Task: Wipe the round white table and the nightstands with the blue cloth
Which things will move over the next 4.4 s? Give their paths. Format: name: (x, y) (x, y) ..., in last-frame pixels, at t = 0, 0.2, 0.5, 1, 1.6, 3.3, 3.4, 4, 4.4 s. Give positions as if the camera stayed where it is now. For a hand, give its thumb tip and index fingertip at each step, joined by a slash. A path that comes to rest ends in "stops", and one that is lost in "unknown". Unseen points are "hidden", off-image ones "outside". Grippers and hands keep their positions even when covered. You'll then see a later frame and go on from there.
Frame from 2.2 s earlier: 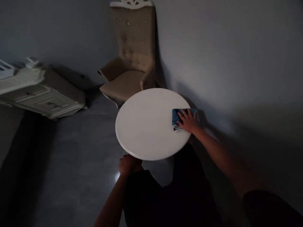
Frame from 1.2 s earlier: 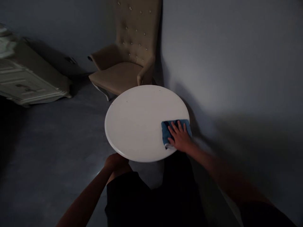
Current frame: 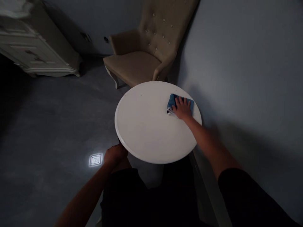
folded blue cloth: (180, 105) (181, 132) (178, 152) (176, 94) (175, 109) (170, 132) (168, 149) (166, 101) (167, 88)
right hand: (172, 106)/(176, 99) (170, 136)/(172, 123) (167, 157)/(167, 140) (168, 93)/(172, 87) (167, 111)/(170, 102) (160, 137)/(162, 125) (157, 154)/(157, 139) (158, 103)/(161, 96) (159, 88)/(164, 82)

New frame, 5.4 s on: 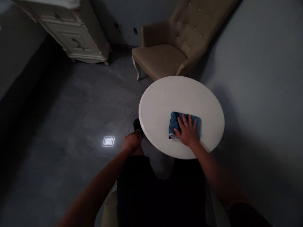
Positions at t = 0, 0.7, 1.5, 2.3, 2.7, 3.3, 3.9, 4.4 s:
folded blue cloth: (185, 126) (184, 109) (185, 110) (185, 113) (184, 113) (186, 115) stops
left hand: (141, 135)/(140, 136) (140, 135)/(139, 138) (168, 123)/(169, 113) (168, 119)/(171, 117) (169, 121)/(172, 120) (169, 123)/(175, 120) (175, 126)/(175, 124) (172, 127)/(175, 128)
right hand: (174, 128)/(177, 118) (178, 121)/(179, 115) (191, 121)/(189, 116) (192, 126)/(190, 122) (191, 127)/(189, 123) (195, 126)/(192, 125) (194, 128)/(191, 126) (195, 130)/(192, 127)

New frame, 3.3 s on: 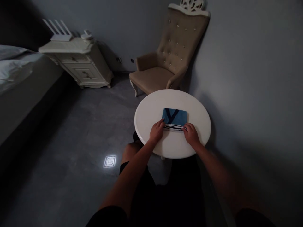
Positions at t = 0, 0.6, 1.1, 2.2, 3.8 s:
folded blue cloth: (174, 119) (175, 119) (175, 120) (180, 132) (171, 148)
left hand: (160, 128)/(166, 124) (166, 129)/(166, 128) (163, 131)/(167, 131) (134, 156)/(140, 152) unknown
right hand: (183, 128)/(181, 127) (183, 130)/(181, 128) (184, 131)/(182, 129) (168, 130)/(171, 122) (158, 149)/(159, 134)

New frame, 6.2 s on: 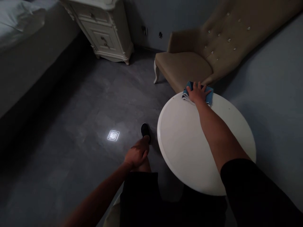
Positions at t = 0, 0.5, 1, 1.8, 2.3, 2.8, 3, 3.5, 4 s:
folded blue cloth: (198, 94) (187, 147) (185, 134) (173, 121) (216, 187) (227, 128) (230, 107) (180, 101) (186, 177)
left hand: (146, 152)/(147, 149) (149, 154)/(149, 153) (149, 154)/(149, 152) (147, 152)/(148, 151) (152, 154)/(151, 152) (152, 152)/(153, 147) (151, 151)/(152, 148) (151, 150)/(151, 148) (153, 153)/(152, 150)
right hand: (187, 86)/(194, 83) (171, 144)/(175, 130) (170, 132)/(175, 119) (158, 121)/(163, 109) (199, 183)/(199, 164) unknown

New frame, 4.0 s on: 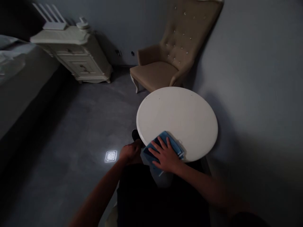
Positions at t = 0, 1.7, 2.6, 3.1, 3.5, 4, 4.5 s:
folded blue cloth: (162, 153) (147, 138) (203, 102) (158, 94) (150, 130) (208, 140) (188, 95)
right hand: (152, 163)/(145, 149) (136, 145)/(133, 136) (200, 97)/(204, 96) (149, 91)/(151, 88) (138, 135)/(136, 124) (198, 137)/(198, 126) (180, 90)/(184, 87)

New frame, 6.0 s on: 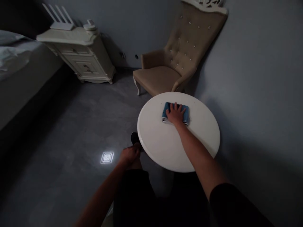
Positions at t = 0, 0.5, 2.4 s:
folded blue cloth: (176, 113) (190, 150) (170, 96)
right hand: (167, 111)/(171, 104) (179, 147)/(179, 136) (162, 91)/(165, 90)

